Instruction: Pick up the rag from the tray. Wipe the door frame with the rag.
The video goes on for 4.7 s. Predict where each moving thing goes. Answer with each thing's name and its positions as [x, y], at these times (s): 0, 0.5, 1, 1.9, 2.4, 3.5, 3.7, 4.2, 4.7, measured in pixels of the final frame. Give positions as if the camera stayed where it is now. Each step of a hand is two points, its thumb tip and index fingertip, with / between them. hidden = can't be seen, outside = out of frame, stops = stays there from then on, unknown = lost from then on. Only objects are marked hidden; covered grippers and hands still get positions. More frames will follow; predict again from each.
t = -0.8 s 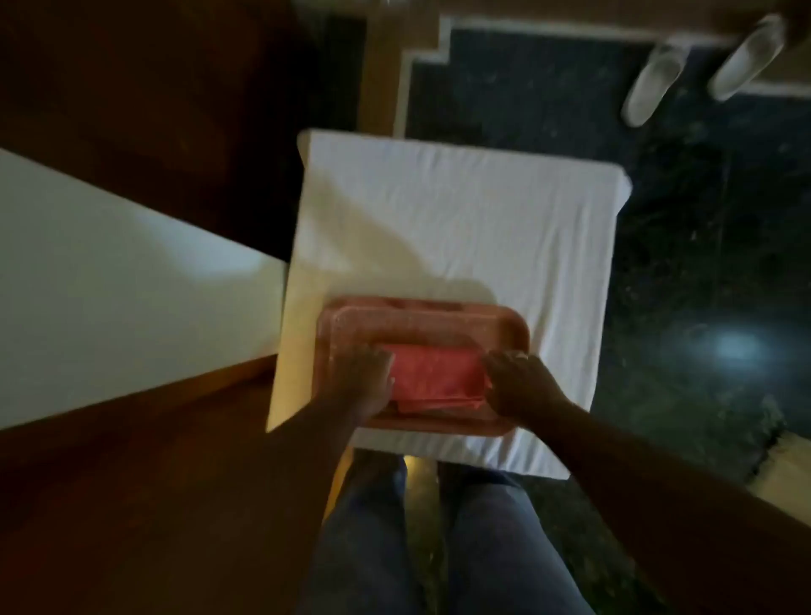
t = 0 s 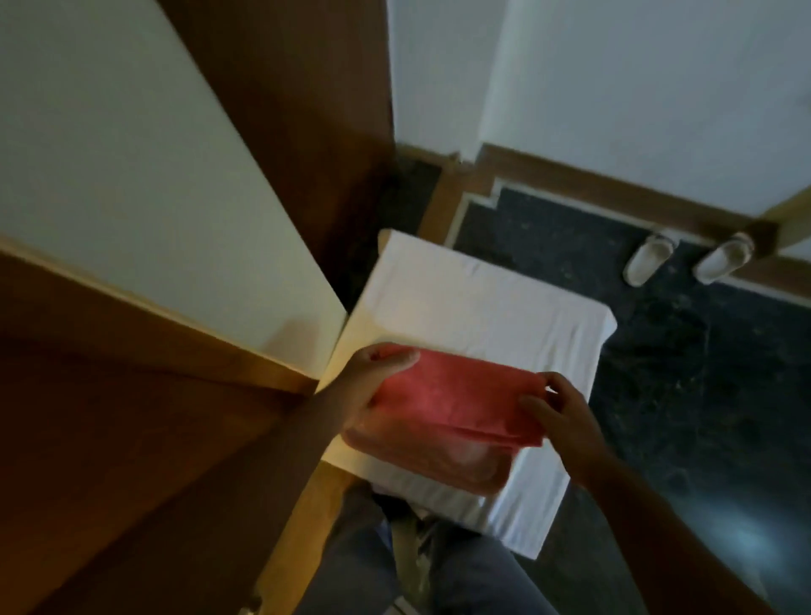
red folded rag: [456, 396] [59, 350] hidden hidden hidden hidden hidden hidden hidden
left hand: [423, 361]/[419, 354] outside unknown
right hand: [515, 399]/[522, 388] [147, 230]/[178, 185] unknown

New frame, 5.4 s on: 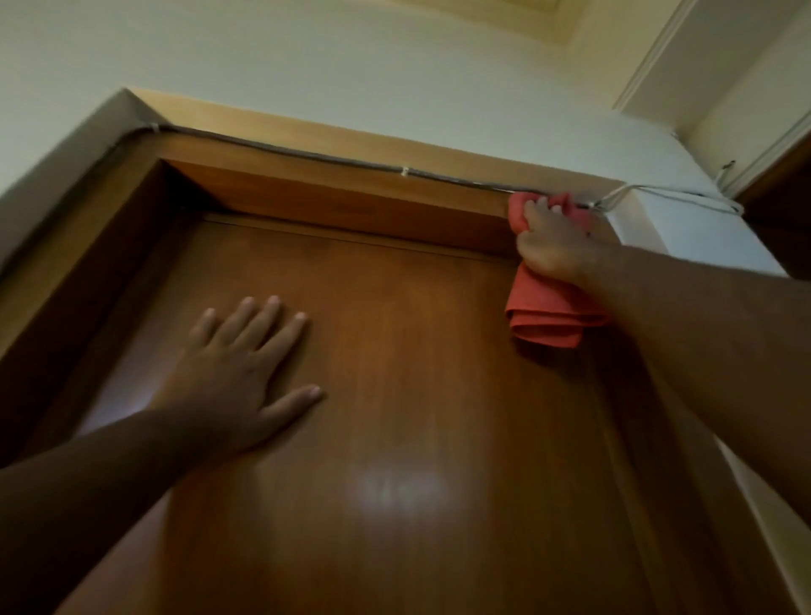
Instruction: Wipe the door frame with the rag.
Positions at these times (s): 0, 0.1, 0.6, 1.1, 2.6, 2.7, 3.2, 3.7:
red folded rag: [553, 273] [498, 264] [420, 247] [626, 316] outside outside hidden hidden
left hand: [318, 388]/[304, 309] [292, 383]/[271, 308] [273, 382]/[262, 307] [295, 381]/[271, 316] [536, 511]/[487, 427] [534, 527]/[489, 441] unknown
right hand: [532, 241]/[531, 203] [464, 230]/[464, 188] [403, 235]/[392, 184] [583, 318]/[575, 267] outside outside outside unknown

